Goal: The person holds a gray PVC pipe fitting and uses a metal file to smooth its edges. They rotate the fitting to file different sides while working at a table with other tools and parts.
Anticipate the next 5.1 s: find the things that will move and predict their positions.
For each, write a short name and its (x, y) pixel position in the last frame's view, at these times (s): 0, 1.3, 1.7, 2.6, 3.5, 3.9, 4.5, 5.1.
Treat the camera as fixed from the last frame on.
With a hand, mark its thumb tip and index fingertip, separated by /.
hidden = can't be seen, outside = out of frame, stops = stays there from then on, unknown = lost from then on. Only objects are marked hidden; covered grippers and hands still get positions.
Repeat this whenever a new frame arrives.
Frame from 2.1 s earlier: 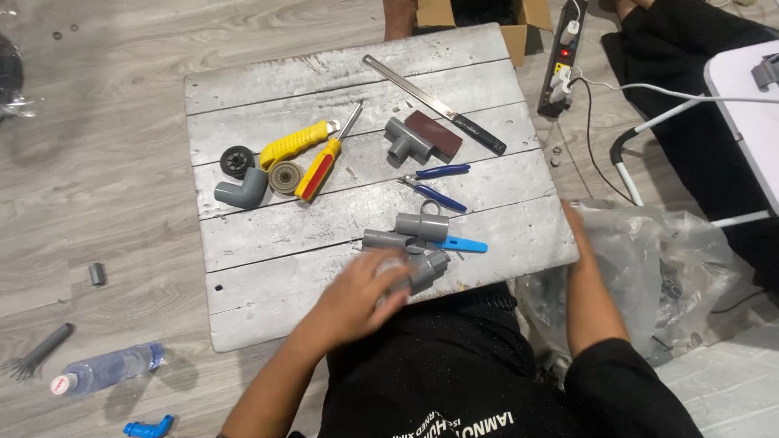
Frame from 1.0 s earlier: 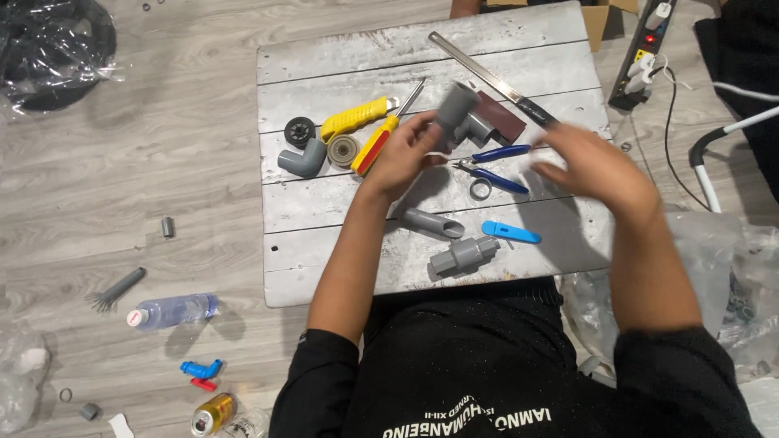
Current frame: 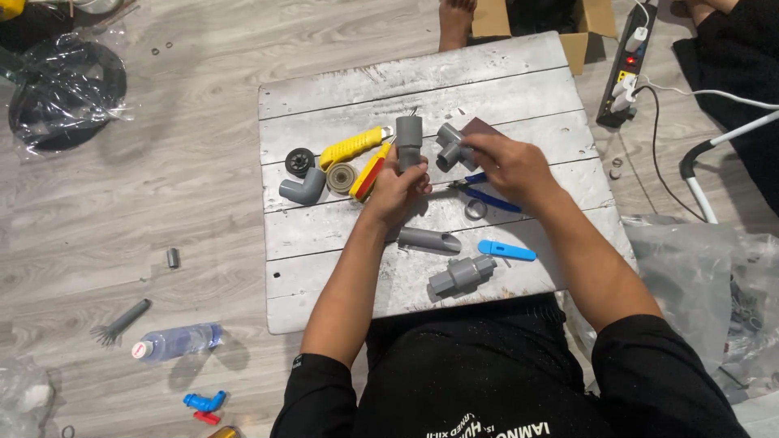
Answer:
gray PVC reducer coupling: (409, 140) (400, 134) (420, 141) (419, 137) (428, 141) (430, 140) (430, 142) (415, 136)
metal file with black handle: (458, 137) (430, 147) (429, 153) (439, 150) (423, 152) (422, 148) (427, 151) (440, 146)
left hand: (426, 164)/(418, 144) (417, 163)/(388, 124) (427, 170)/(407, 130) (426, 166)/(414, 123) (436, 172)/(418, 132) (438, 172)/(424, 131) (439, 169)/(424, 132) (428, 169)/(429, 166)
right hand: (472, 153)/(464, 141) (481, 139)/(499, 167) (480, 138)/(498, 168) (480, 138)/(488, 168) (476, 143)/(487, 168) (475, 143)/(490, 168) (481, 147)/(491, 166) (483, 149)/(490, 163)

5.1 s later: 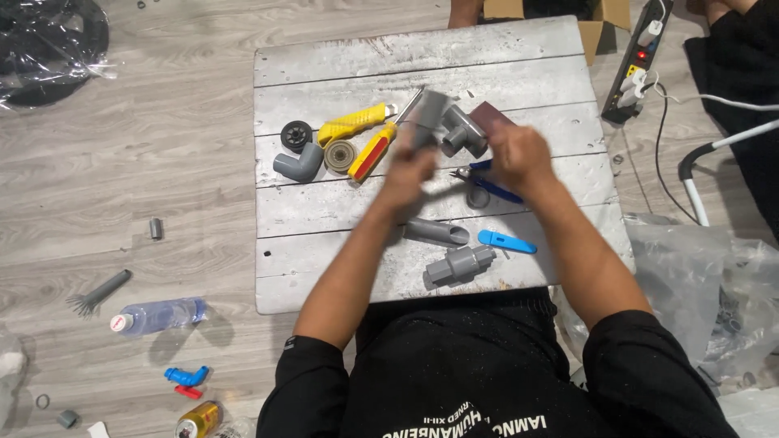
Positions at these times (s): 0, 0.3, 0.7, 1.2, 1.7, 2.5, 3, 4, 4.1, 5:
gray PVC reducer coupling: (425, 118) (410, 113) (418, 114) (411, 116) (413, 117) (431, 123) (445, 132) (406, 111) (446, 131) (447, 129)
metal file with black handle: (450, 131) (452, 132) (454, 132) (457, 133) hidden hidden (421, 139) (437, 127) (425, 138) (419, 135)
left hand: (435, 155)/(436, 152) (422, 148)/(421, 138) (428, 150)/(428, 137) (424, 145)/(422, 141) (426, 145)/(429, 150) (437, 162)/(439, 134) (454, 164)/(434, 121) (416, 140)/(412, 126) (465, 165)/(442, 119) (458, 158)/(439, 115)

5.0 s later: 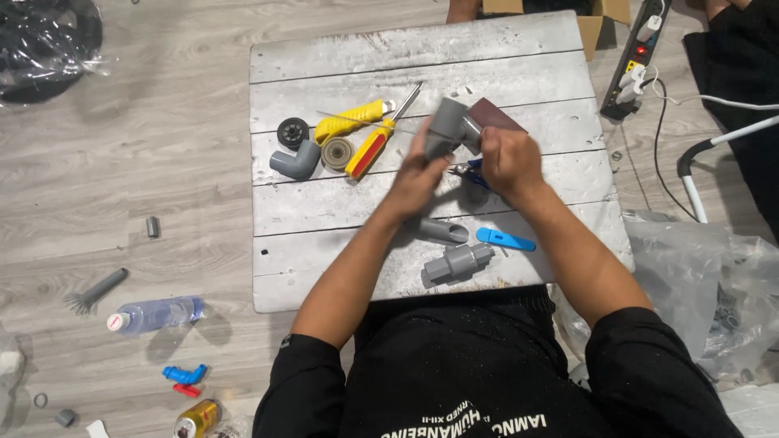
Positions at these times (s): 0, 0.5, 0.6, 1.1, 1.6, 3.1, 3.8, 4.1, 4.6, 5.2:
gray PVC reducer coupling: (446, 127) (433, 123) (442, 126) (436, 123) (402, 108) (416, 119) (403, 115) (415, 120) (418, 124) (421, 124)
metal file with black handle: (416, 133) (428, 133) (426, 133) (430, 132) (449, 125) (426, 117) (444, 129) (429, 132) stops
left hand: (456, 156)/(437, 111) (435, 151)/(422, 110) (456, 161)/(436, 117) (423, 141)/(408, 103) (416, 138)/(408, 113) (438, 144)/(395, 101) (420, 141)/(407, 115) (428, 147)/(416, 114) (433, 155)/(415, 111) (440, 148)/(429, 136)
right hand: (487, 130)/(490, 157) (486, 136)/(487, 156) (488, 131)/(487, 154) (490, 133)/(487, 158) (503, 123)/(502, 149) (468, 135)/(480, 127) (485, 122)/(492, 140) (480, 124)/(493, 148) stops

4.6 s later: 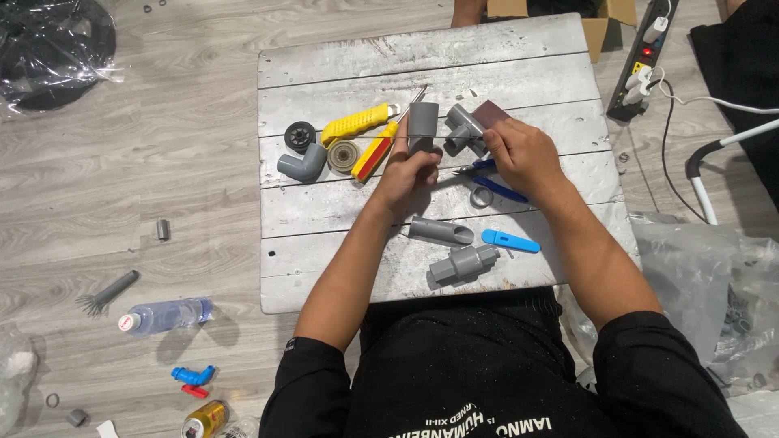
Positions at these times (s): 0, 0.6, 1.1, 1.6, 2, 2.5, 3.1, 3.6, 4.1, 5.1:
gray PVC reducer coupling: (422, 127) (426, 126) (423, 133) (422, 129) (429, 134) (406, 122) (422, 132) (410, 124) (395, 118) (421, 131)
metal file with black handle: (433, 136) (432, 135) (431, 143) (432, 141) (432, 146) (448, 132) (439, 141) (448, 135) (451, 128) (438, 143)
left hand: (438, 157)/(420, 113) (444, 150)/(433, 139) (444, 162)/(433, 129) (438, 158)/(427, 123) (445, 165)/(430, 124) (426, 148)/(414, 117) (439, 159)/(430, 125) (427, 151)/(417, 121) (417, 145)/(405, 122) (436, 161)/(429, 130)
right hand: (485, 126)/(498, 150) (488, 122)/(499, 150) (478, 133)/(486, 152) (476, 136)/(482, 146) (469, 141)/(476, 147) (491, 119)/(501, 145) (477, 130)/(488, 152) (488, 121)/(491, 141) (496, 119)/(494, 132) (481, 132)/(478, 139)

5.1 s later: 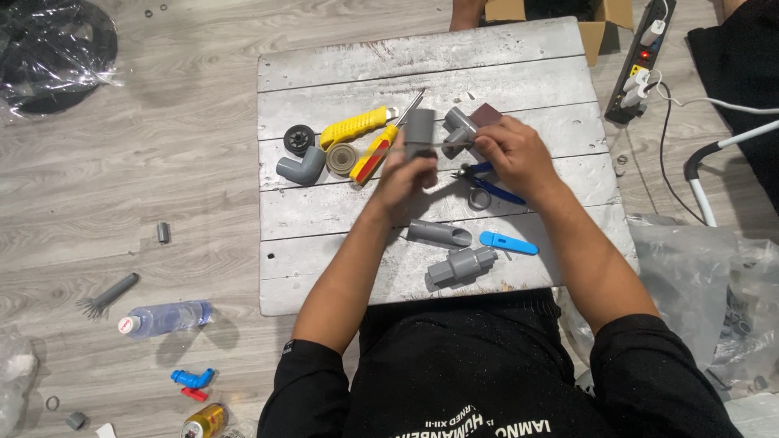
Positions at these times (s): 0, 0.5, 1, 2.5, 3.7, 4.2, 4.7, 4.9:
left hand: (433, 163)/(426, 132) (430, 160)/(419, 136) (438, 164)/(431, 129) (438, 163)/(430, 130) (433, 162)/(421, 126) (428, 156)/(413, 118) (440, 162)/(419, 120) (430, 161)/(413, 123)

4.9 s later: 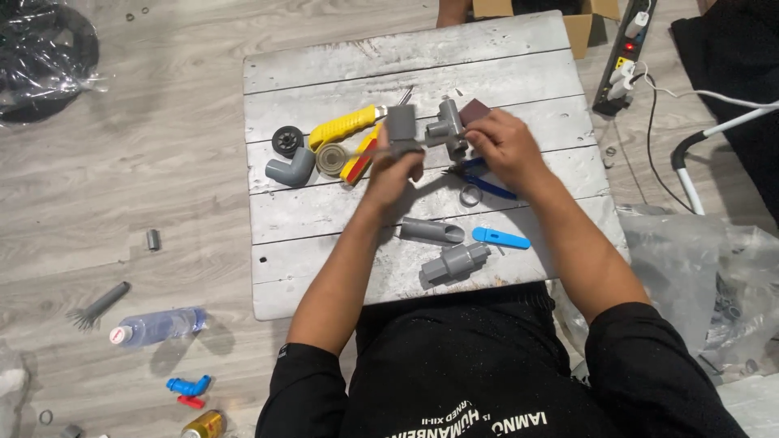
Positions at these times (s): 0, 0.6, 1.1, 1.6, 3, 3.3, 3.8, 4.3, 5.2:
gray PVC reducer coupling: (402, 129) (416, 135) (406, 129) (395, 125) (396, 127) (414, 136) (416, 136) (400, 130) (398, 128)
metal file with black handle: (431, 140) (419, 152) (421, 145) (420, 140) (422, 137) (410, 153) (411, 153) (418, 146) (419, 142)
left hand: (420, 159)/(402, 122) (449, 160)/(446, 156) (425, 158)/(398, 115) (417, 155)/(387, 113) (416, 155)/(394, 113) (432, 161)/(401, 114) (433, 160)/(407, 111) (418, 157)/(391, 112) (416, 154)/(392, 112)
right hand: (467, 130)/(467, 134) (453, 145)/(454, 143) (457, 137)/(458, 135) (465, 132)/(467, 131) (464, 127)/(469, 131) (450, 144)/(454, 143) (452, 142)/(452, 143) (457, 137)/(461, 138) (462, 131)/(465, 137)

